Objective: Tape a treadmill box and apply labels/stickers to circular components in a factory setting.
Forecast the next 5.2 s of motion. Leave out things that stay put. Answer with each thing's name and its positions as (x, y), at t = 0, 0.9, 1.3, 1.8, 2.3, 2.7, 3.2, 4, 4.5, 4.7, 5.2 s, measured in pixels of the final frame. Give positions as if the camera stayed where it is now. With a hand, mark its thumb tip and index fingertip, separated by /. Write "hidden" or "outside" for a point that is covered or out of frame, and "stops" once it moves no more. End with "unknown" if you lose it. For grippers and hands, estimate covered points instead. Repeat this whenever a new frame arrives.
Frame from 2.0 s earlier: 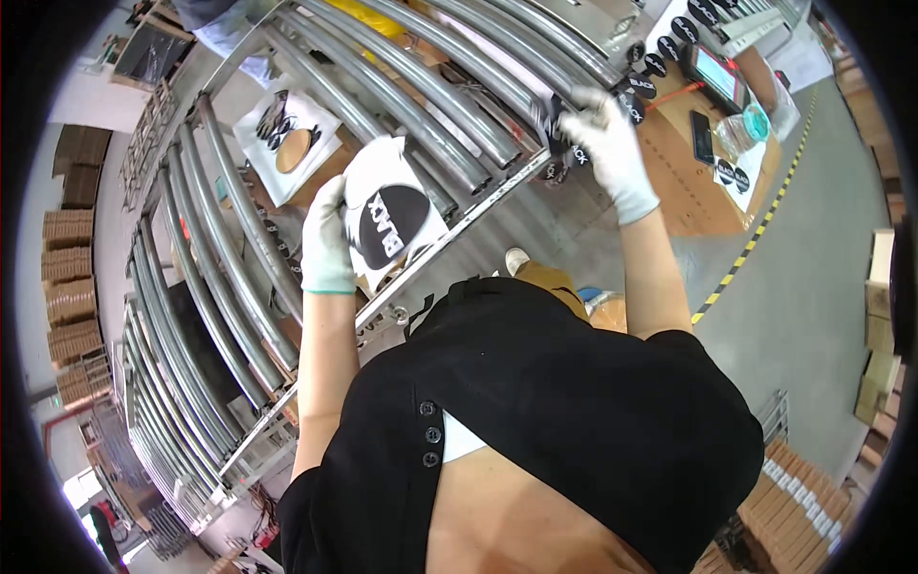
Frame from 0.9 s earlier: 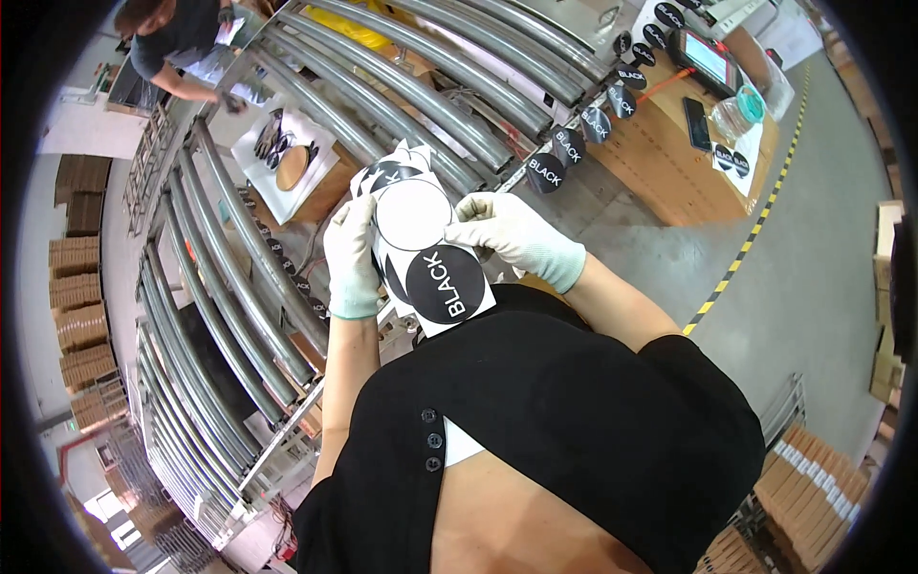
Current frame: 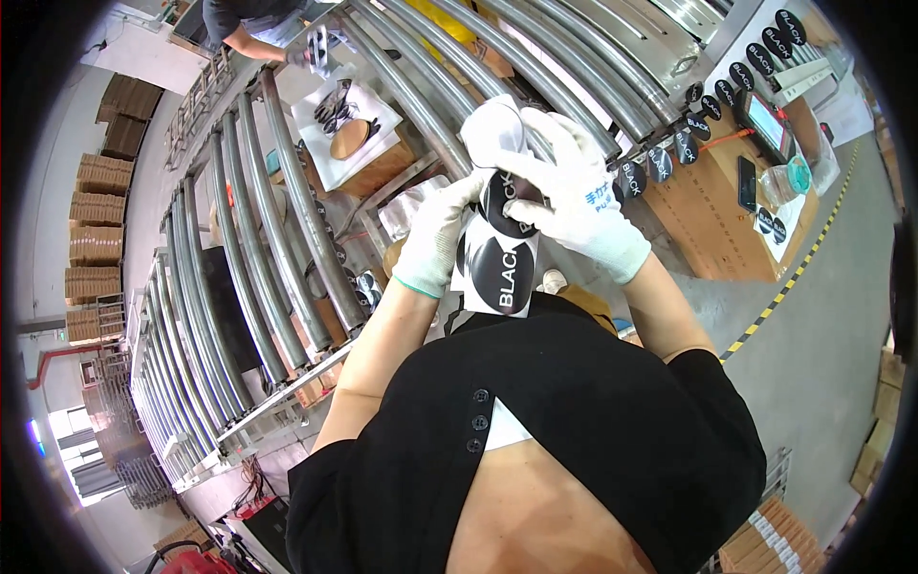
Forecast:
stack of white sticker sheets: (496, 215) (467, 203) (473, 199) (490, 180) (514, 198) (521, 209) (490, 198) (481, 196) (483, 218) (478, 224) (467, 247)
round BLACK sticker: (511, 201) (625, 168) (580, 235) (560, 221) (589, 217) hidden hidden hidden hidden hidden hidden
round BLACK sticker: hidden hidden hidden hidden hidden (515, 174) (497, 186) (485, 180) (487, 193) (481, 201) (469, 214)
round BLACK sticker: hidden hidden hidden hidden hidden (512, 263) (486, 259) (486, 248) (492, 267) (487, 274) (480, 277)
left hand: (485, 180)/(504, 178) (441, 176)/(460, 174) (451, 163)/(469, 165) (473, 151)/(484, 147) (497, 157)/(504, 154) (497, 180)/(499, 183) (481, 195)/(476, 177) (463, 186)/(449, 143) (455, 173)/(469, 168) stops
right hand: (519, 205)/(506, 166) (636, 180)/(639, 169) (589, 228)/(591, 237) (565, 211)/(569, 223) (562, 225)/(548, 237) (593, 151)/(591, 142) (520, 173)/(503, 158) (511, 165)/(506, 152) (509, 175)/(502, 173) (504, 184)/(499, 182) (479, 196)/(459, 172)

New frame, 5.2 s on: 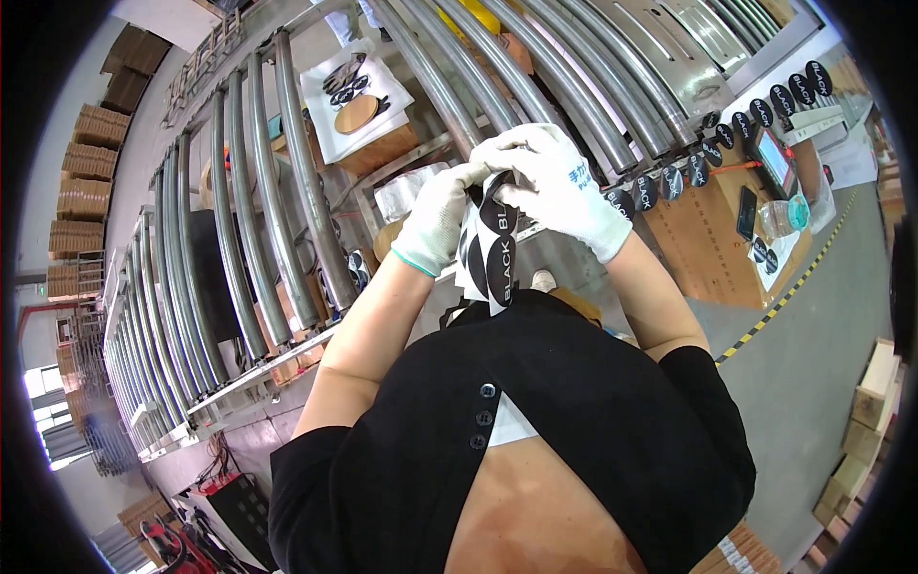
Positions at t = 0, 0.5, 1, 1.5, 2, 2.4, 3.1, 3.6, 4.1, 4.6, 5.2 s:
stack of white sticker sheets: (491, 237) (488, 240) (457, 221) (473, 227) (497, 226) (495, 230) (499, 232) (502, 229) (499, 252) (502, 252) (505, 258)
round BLACK sticker: (498, 204) (494, 210) (586, 228) (582, 223) hidden hidden (585, 223) stops
round BLACK sticker: (501, 270) (500, 271) (465, 252) (478, 273) (496, 280) (499, 281) (537, 207) (518, 238) (497, 247) (496, 238) (501, 246)
left hand: (487, 165)/(503, 164) (481, 172)/(497, 171) (424, 173)/(442, 170) (442, 177)/(458, 176) (457, 180)/(478, 184) (482, 197)/(487, 195) (479, 202)/(489, 179) (488, 193)/(498, 196) (489, 201)/(505, 207) (480, 202)/(497, 202) (488, 200)/(507, 203)
right hand: (510, 187)/(495, 159) (511, 196)/(516, 187) (585, 222)/(595, 220) (571, 233)/(575, 251) (531, 220)/(537, 203) (523, 201)/(520, 161) (581, 118)/(585, 116) (537, 160)/(554, 121) (501, 227)/(502, 203) stops

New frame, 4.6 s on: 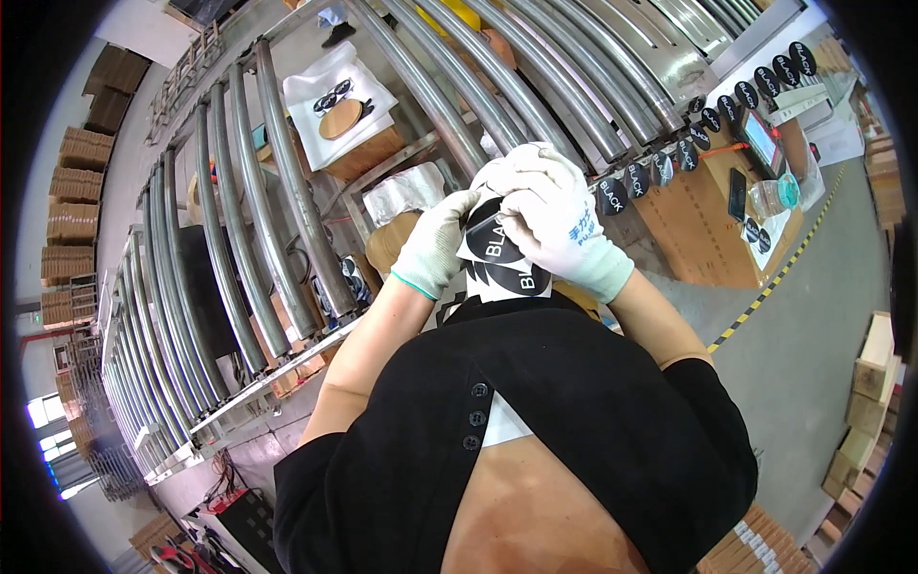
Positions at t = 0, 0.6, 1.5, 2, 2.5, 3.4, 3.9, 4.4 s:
stack of white sticker sheets: (502, 247) (505, 252) (510, 265) (507, 243) (452, 198) (482, 175) (546, 188) (518, 185)
round BLACK sticker: (495, 232) (501, 241) (496, 240) (499, 243) (558, 261) (526, 231) hidden hidden
left hand: (475, 197)/(492, 197) (485, 195)/(503, 197) (490, 210)/(509, 209) (480, 203)/(499, 203) (423, 181)/(439, 177) (471, 144)/(485, 145) (526, 159)/(530, 163) (498, 176)/(503, 181)
right hand: (508, 220)/(507, 200) (502, 217)/(501, 197) (500, 222)/(495, 207) (518, 220)/(519, 210) (562, 256)/(568, 255) (531, 221)/(540, 229) (584, 190)/(571, 183) (553, 159)/(538, 149)

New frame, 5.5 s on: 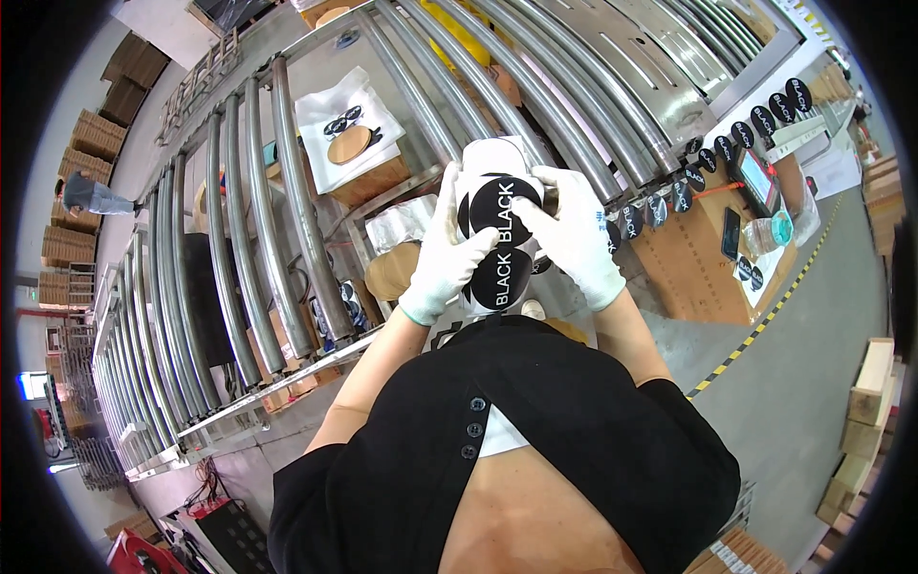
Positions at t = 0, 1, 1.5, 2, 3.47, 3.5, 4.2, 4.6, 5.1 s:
stack of white sticker sheets: (496, 227) (493, 258) (490, 278) (425, 257) (480, 261) (480, 260) (479, 262) (484, 272) (474, 279)
round BLACK sticker: (505, 211) (499, 236) (487, 252) (545, 260) hidden hidden hidden hidden hidden
round BLACK sticker: (501, 277) (509, 304) (511, 302) (435, 280) (491, 311) (490, 312) (502, 262) (497, 275) (473, 269)
left hand: (501, 233)/(455, 166) (473, 194)/(498, 194) (478, 218)/(495, 214) (387, 219)/(405, 212) (469, 243)/(475, 232) (470, 241)/(476, 231) (462, 232)/(445, 185) (464, 235)/(472, 240) (460, 226)/(476, 222)
right hand: (525, 205)/(540, 170) (508, 225)/(494, 189) (492, 232)/(482, 220) (554, 256)/(562, 247) (500, 237)/(507, 191) (500, 236)/(501, 198) (544, 169)/(540, 156) (521, 183)/(528, 160) (478, 249)/(474, 224)

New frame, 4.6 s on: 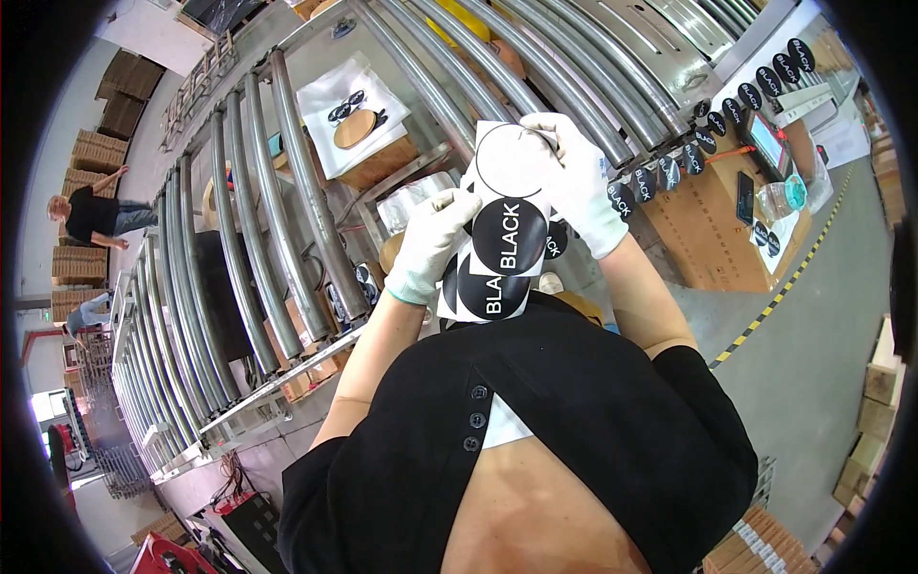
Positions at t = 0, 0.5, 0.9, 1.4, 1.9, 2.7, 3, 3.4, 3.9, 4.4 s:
stack of white sticker sheets: (496, 234) (486, 242) (480, 215) (443, 183) (441, 206) (408, 232) (340, 259) (330, 265) (349, 279) (359, 272)
round BLACK sticker: (509, 237) (485, 232) (521, 195) (544, 271) (496, 258) hidden hidden hidden hidden hidden
round BLACK sticker: hidden hidden hidden hidden hidden (368, 230) (319, 256) (312, 264) (329, 266) (351, 263)
round BLACK sticker: hidden hidden hidden hidden hidden (422, 282) (381, 292) (364, 305) (370, 322) (382, 315)
left hand: (473, 198)/(482, 203) (468, 190)/(485, 185) (448, 182)/(467, 177) (426, 175)/(437, 160) (429, 193)/(439, 171) (385, 231)/(387, 232) (337, 270)/(333, 256) (322, 277)/(290, 247) (340, 277)/(297, 232) (357, 269)/(337, 227)
right hand: (526, 141)/(532, 119) (489, 211)/(482, 185) (549, 193)/(557, 185) (547, 270)/(553, 268) (499, 251)/(510, 250) (461, 184)/(454, 183) (347, 246)/(334, 236) (341, 258)/(333, 245) (358, 261)/(339, 218) (365, 244)/(368, 232)

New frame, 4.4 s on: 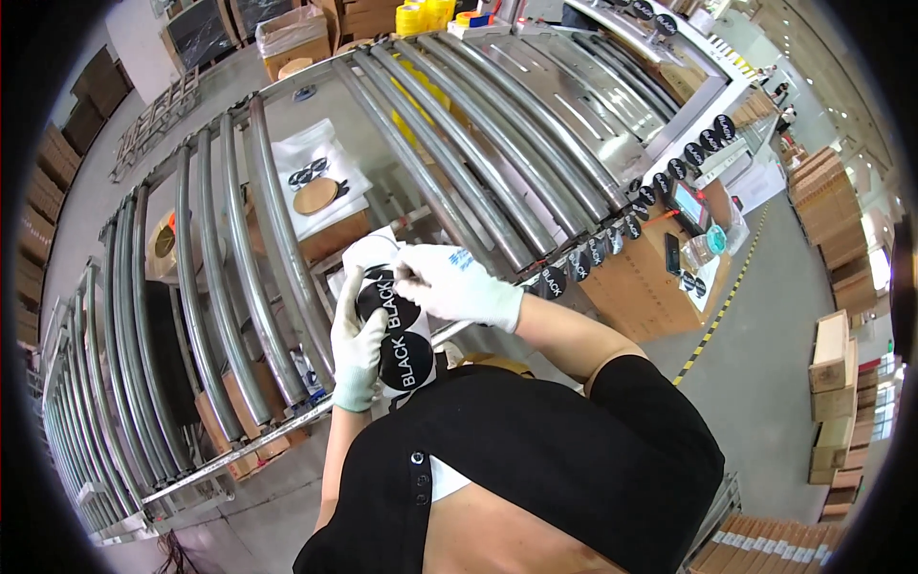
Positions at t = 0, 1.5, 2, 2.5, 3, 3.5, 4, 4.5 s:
stack of white sticker sheets: (387, 316) (355, 304) (316, 354) (333, 341) (353, 304) (382, 305) (391, 313) (378, 327)
round BLACK sticker: (387, 304) (367, 253) (389, 360) stops
round BLACK sticker: (406, 360) (362, 318) (346, 388) (365, 367) (365, 327) (392, 313) (391, 309) (390, 258)
left hand: (385, 313)/(360, 271) (326, 284)/(340, 277) (276, 344)/(284, 333) (294, 329)/(304, 323) (322, 294)/(333, 291) (354, 291)/(364, 292) (364, 296)/(377, 288) (345, 316)/(354, 310)
right hand: (402, 288)/(403, 277) (385, 238)/(380, 231) (384, 362)/(379, 354) (356, 319)/(357, 322) (351, 255)/(347, 258) (367, 251)/(364, 239) (390, 296)/(370, 283) (394, 246)/(387, 237)

